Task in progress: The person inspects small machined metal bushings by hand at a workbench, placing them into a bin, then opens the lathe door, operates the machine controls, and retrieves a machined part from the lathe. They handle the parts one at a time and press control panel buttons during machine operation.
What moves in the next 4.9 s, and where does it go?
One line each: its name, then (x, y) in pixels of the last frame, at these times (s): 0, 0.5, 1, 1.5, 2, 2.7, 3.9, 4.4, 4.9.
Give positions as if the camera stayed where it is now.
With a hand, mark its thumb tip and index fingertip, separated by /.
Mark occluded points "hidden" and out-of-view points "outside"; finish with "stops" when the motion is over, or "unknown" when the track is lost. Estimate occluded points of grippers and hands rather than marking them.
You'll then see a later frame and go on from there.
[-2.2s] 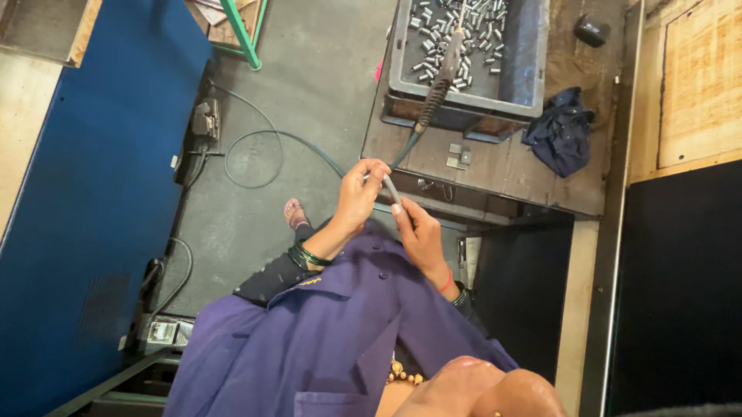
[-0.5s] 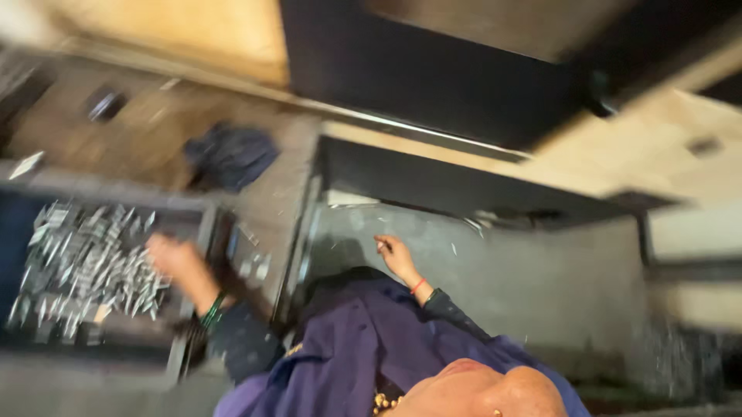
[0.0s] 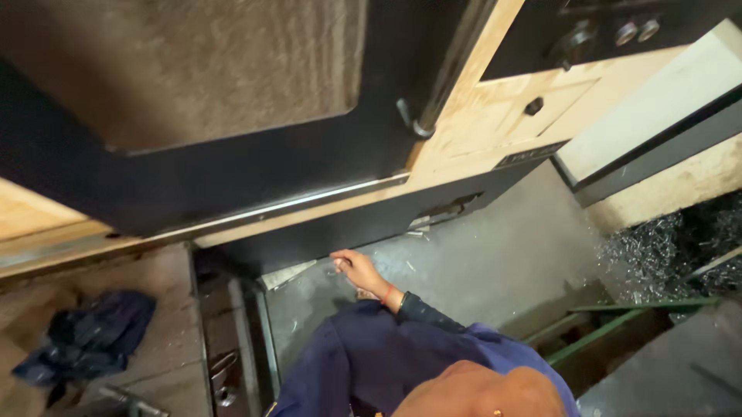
small metal bushing: (340, 263) (355, 225) (313, 247) (293, 271) (283, 286) (286, 287) (285, 291) stops
right hand: (332, 256)/(326, 249) (349, 219)/(342, 217) (305, 240)/(298, 238) (284, 264)/(277, 261) (272, 282)/(265, 279) (278, 283)/(270, 280) (276, 287)/(268, 285) stops

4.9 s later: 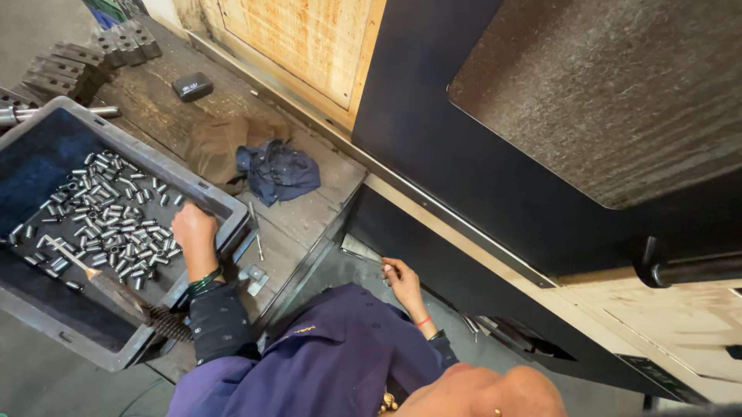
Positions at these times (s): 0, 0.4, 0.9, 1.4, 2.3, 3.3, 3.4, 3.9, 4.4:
small metal bushing: (385, 270) (386, 269) (386, 269) (385, 269) (386, 272) (389, 274) (389, 274) (392, 272) (402, 278)
left hand: (210, 204)/(194, 203) (206, 207)/(190, 203) (209, 211)/(192, 204) (208, 215)/(197, 210) (205, 213)/(195, 209) (211, 216)/(199, 211) (207, 216)/(201, 212) (217, 211)/(203, 212) (192, 205)/(177, 190)
right hand: (384, 262)/(379, 254) (384, 261)/(379, 253) (385, 261)/(381, 252) (385, 261)/(380, 252) (384, 264)/(379, 255) (387, 266)/(382, 257) (387, 266)/(383, 257) (391, 265)/(387, 257) (400, 267)/(397, 260)

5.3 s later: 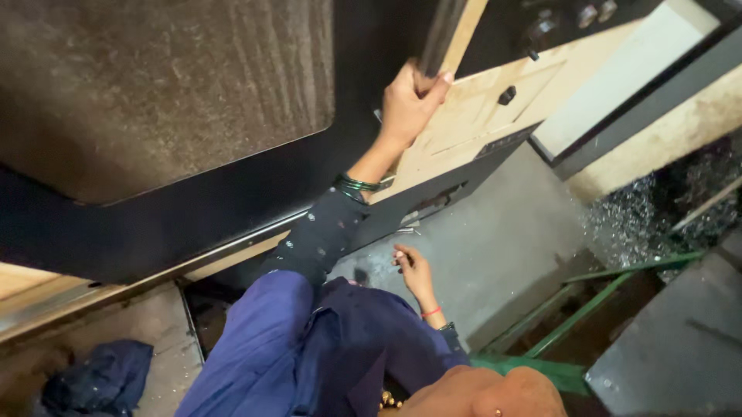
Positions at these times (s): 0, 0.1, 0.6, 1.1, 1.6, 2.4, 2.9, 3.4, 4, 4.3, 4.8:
black sliding lathe door with window: (203, 116) (203, 116) (203, 116) (203, 116) (203, 116) (266, 129) (230, 136) (213, 152) (229, 168) stops
small metal bushing: (398, 256) (397, 256) (391, 263) (391, 274) (415, 274) (457, 190) (431, 198) (419, 214) (421, 219) (431, 215) (438, 215)
left hand: (449, 76)/(434, 78) (446, 92)/(437, 88) (444, 95)/(434, 96) (447, 94)/(433, 88) (441, 105)/(425, 98) (372, 128)/(363, 135) (360, 129)/(351, 134) (375, 121)/(364, 126) (378, 111)/(365, 104) (368, 111)/(357, 109) (353, 107)/(344, 110)
right hand: (394, 247)/(390, 239) (394, 247)/(389, 239) (389, 253)/(383, 246) (388, 266)/(383, 259) (413, 270)/(412, 260) (458, 186)/(452, 179) (430, 192)/(420, 186) (416, 209)/(406, 205) (417, 214)/(408, 209) (427, 210)/(418, 205) (435, 208)/(425, 205)

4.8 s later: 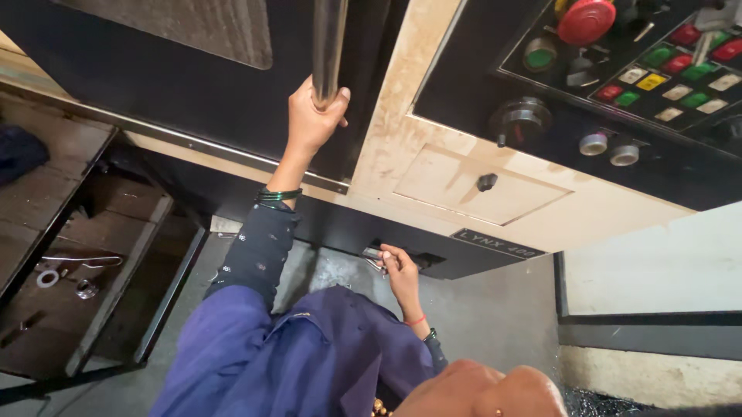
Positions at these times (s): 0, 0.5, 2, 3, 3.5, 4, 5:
black sliding lathe door with window: (185, 58) (197, 40) outside (71, 17) stops
small metal bushing: (384, 256) (383, 256) (333, 219) hidden hidden hidden hidden
left hand: (346, 89)/(339, 88) (345, 87)/(339, 88) (176, 61)/(181, 69) outside outside outside outside
right hand: (384, 247)/(380, 239) (384, 248)/(379, 240) (335, 217)/(340, 208) (417, 155)/(435, 140) (395, 162)/(408, 148) (390, 151)/(403, 137) (373, 167)/(388, 158)

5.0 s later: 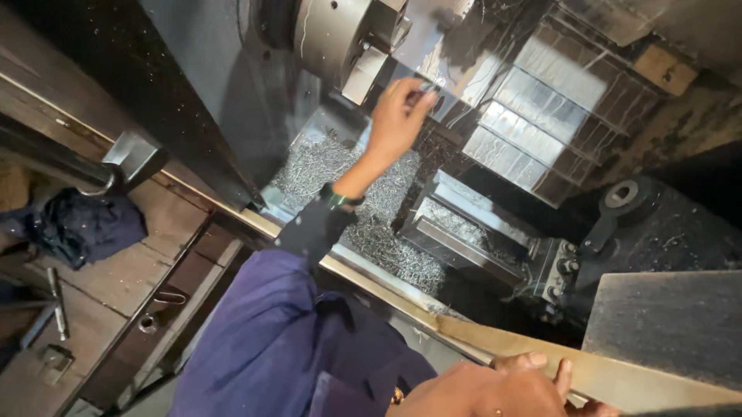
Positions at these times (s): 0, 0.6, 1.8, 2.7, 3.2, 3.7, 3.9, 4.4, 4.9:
small metal bushing: (427, 89) outside hidden hidden hidden hidden hidden hidden hidden
left hand: (435, 93)/(427, 85) outside outside (107, 103)/(128, 107) (151, 99)/(174, 112) (74, 77)/(119, 83) (35, 91)/(58, 68) (45, 90)/(78, 75) (32, 97)/(65, 77)
right hand: (478, 350)/(505, 363) (431, 181)/(453, 172) (416, 62)/(441, 47) (555, 408)/outside outside outside (501, 345)/(527, 348) (466, 300)/(482, 305) (439, 258)/(448, 256)

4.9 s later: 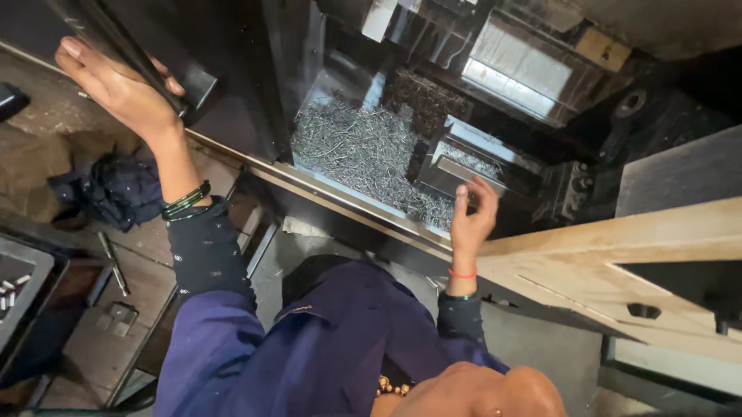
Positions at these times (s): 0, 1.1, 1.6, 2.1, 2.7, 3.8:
left hand: (69, 51)/(93, 33) (42, 79)/(43, 57) (37, 83)/(19, 59) (36, 82)/(23, 57) (39, 88)/(2, 74) (38, 80)/(49, 64)
right hand: (462, 189)/(469, 186) outside outside outside outside outside

